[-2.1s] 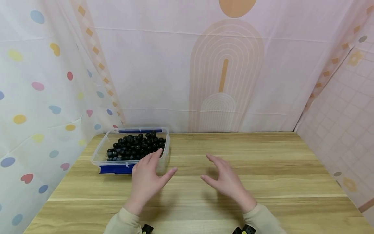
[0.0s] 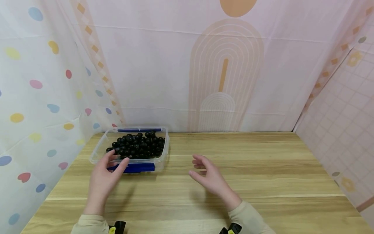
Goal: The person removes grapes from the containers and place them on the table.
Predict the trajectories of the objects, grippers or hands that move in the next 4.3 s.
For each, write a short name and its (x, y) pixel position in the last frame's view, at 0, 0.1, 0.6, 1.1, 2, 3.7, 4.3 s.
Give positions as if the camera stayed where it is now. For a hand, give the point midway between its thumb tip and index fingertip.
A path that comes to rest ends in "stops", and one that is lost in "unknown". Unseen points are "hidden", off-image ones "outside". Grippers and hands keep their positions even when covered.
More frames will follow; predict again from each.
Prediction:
left hand: (113, 153) (111, 153) (100, 154) (92, 154) (79, 153) (87, 145) (88, 143)
right hand: (182, 163) (181, 163) (179, 163) (178, 161) (172, 160) (168, 153) (164, 150)

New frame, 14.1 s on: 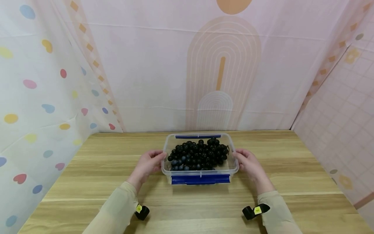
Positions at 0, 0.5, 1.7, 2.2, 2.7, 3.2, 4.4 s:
right hand: (224, 151) (224, 151) (226, 151) (224, 150) (220, 150) (212, 152) (202, 153)

